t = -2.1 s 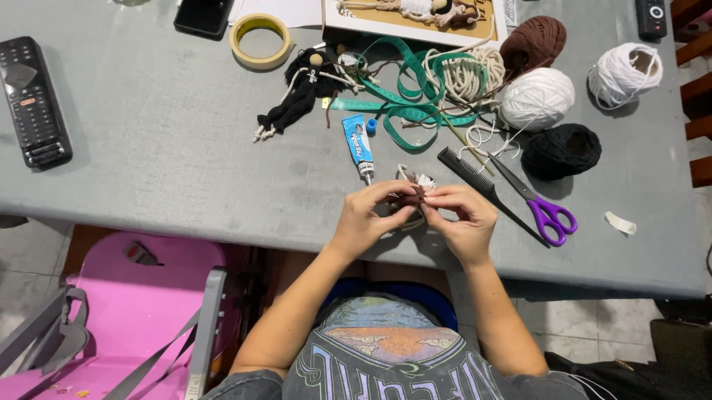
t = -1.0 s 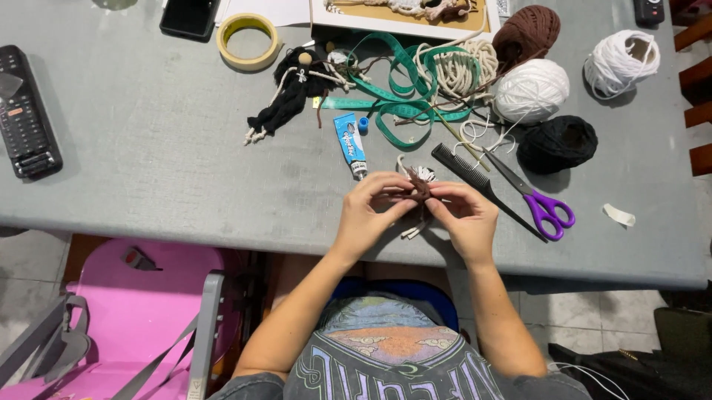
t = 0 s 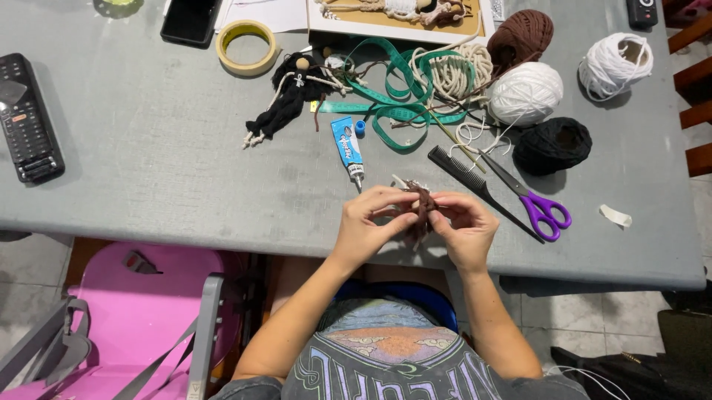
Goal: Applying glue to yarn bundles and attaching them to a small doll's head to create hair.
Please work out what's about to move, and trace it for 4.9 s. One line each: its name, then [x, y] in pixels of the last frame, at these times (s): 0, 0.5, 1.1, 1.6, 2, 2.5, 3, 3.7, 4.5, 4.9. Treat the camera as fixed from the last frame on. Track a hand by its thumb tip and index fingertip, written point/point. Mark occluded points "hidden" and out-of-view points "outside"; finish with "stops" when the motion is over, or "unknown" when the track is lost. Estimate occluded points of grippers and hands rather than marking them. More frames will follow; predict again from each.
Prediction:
small doll with brown yarn hair: [422, 208] [420, 209] [415, 210] [416, 214] [415, 213] [415, 214] [411, 217] stops
left hand: [417, 215]/[416, 193] [412, 216]/[412, 197] [409, 216]/[411, 201] [415, 226]/[414, 210] [414, 222]/[413, 205] [411, 222]/[413, 208] [408, 225]/[408, 213] [407, 220]/[408, 208] [407, 222]/[409, 208] [403, 218]/[406, 204]
right hand: [427, 210]/[438, 200] [426, 213]/[436, 205] [423, 215]/[426, 212] [425, 221]/[428, 221] [426, 219]/[428, 216] [423, 227]/[427, 209] [416, 225]/[422, 218] [425, 221]/[424, 223] [422, 220]/[423, 218] [439, 222]/[445, 207]

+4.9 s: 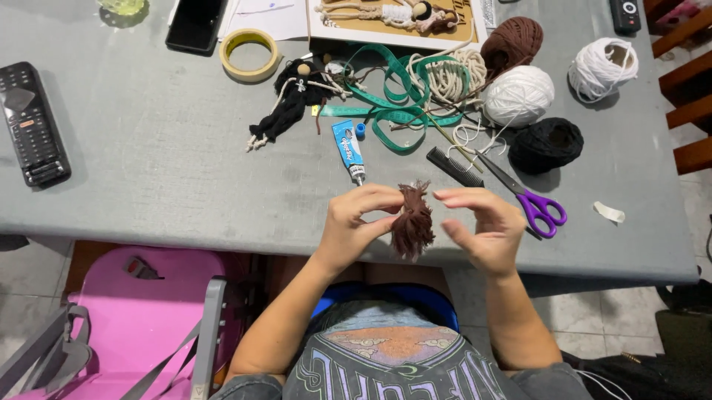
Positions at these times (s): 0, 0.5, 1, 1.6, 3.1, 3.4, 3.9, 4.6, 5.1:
small doll with brown yarn hair: [412, 217] [405, 219] [403, 224] [378, 207] [390, 194] [390, 196] [388, 188] [391, 185] [392, 181]
black tail comb: [473, 183] [473, 183] [473, 183] [469, 181] [453, 211] [467, 187] [453, 199] [469, 185] [463, 190]
left hand: [404, 215]/[407, 201] [405, 217]/[406, 197] [409, 218]/[410, 200] [383, 200]/[389, 194] [404, 180]/[414, 185] [409, 184]/[418, 190] [406, 189]/[430, 192] [404, 173]/[424, 175] [399, 164]/[426, 177]
right hand: [439, 218]/[444, 203] [418, 220]/[421, 218] [414, 230]/[419, 206] [465, 184]/[465, 173] [443, 214]/[433, 213] [459, 185]/[455, 185] [446, 200]/[439, 200] [451, 189]/[443, 190] [451, 193]/[441, 193]

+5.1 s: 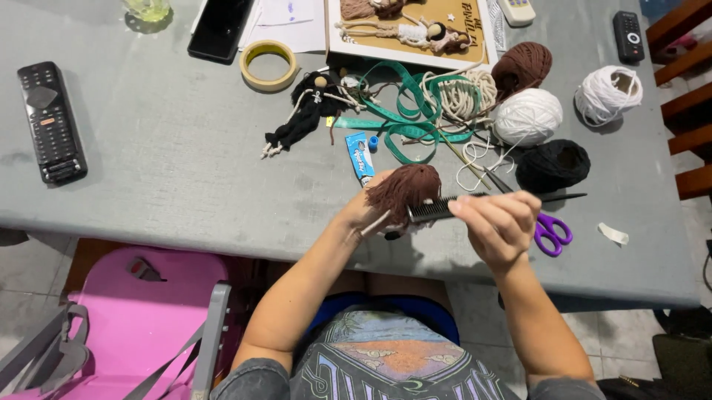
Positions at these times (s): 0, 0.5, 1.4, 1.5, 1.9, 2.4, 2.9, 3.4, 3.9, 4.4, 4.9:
small doll with brown yarn hair: [402, 194] [400, 192] [406, 193] [404, 191] [410, 196] [407, 201] [411, 209] [392, 229] [349, 262] [354, 236] [380, 239]
black tail comb: [473, 206] [466, 202] [484, 191] [474, 193] [495, 208] [476, 206] [474, 211] stops
blue glue tube: [362, 160] [362, 160] [362, 160] [362, 160] [362, 160] [362, 160] [362, 160] [362, 160] [355, 162] [376, 131] [467, 182]
left hand: [409, 179]/[435, 192] [418, 187]/[430, 182] [425, 191]/[437, 185] [422, 193]/[436, 185] [421, 187]/[432, 178] [414, 193]/[415, 174] [410, 209]/[414, 192] [393, 230]/[397, 213] [350, 263]/[352, 250] [356, 231]/[357, 215] [382, 237]/[383, 221]
right hand: [461, 208]/[451, 208] [450, 207]/[445, 206] [466, 195]/[458, 195] [460, 197]/[450, 196] [481, 211]/[472, 211] [472, 205]/[467, 204] [446, 213]/[450, 211] [442, 195]/[445, 190] [355, 179]/[377, 172] [381, 141]/[386, 143] [452, 201]/[451, 195]

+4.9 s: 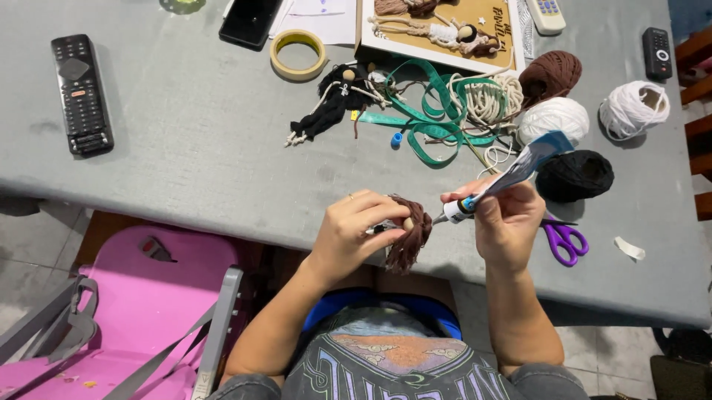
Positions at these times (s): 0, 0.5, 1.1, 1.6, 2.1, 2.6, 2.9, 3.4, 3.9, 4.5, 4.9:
small doll with brown yarn hair: [407, 231] [411, 233] [418, 237] [422, 232] [423, 230] [414, 225] [408, 221] [416, 221] [419, 221] [423, 217] [436, 218]
blue glue tube: [506, 180] [504, 189] [516, 231] [525, 260] [492, 288] [438, 147] [404, 181] stops
left hand: [408, 230]/[412, 214] [413, 231]/[418, 214] [417, 236]/[423, 219] [422, 233]/[417, 216] [422, 231]/[415, 217] [412, 227]/[413, 214] [406, 225]/[411, 210] [412, 221]/[417, 206] [420, 221]/[422, 208] [425, 215]/[426, 203] [435, 218]/[430, 208]
right hand: [483, 199]/[480, 193] [472, 207]/[472, 203] [477, 233]/[483, 228] [482, 254]/[497, 250] [456, 271]/[477, 274] [438, 164]/[437, 151] [418, 177]/[421, 165] [430, 218]/[436, 219] [430, 218]/[440, 212] [435, 219]/[438, 215] [427, 221]/[447, 207]

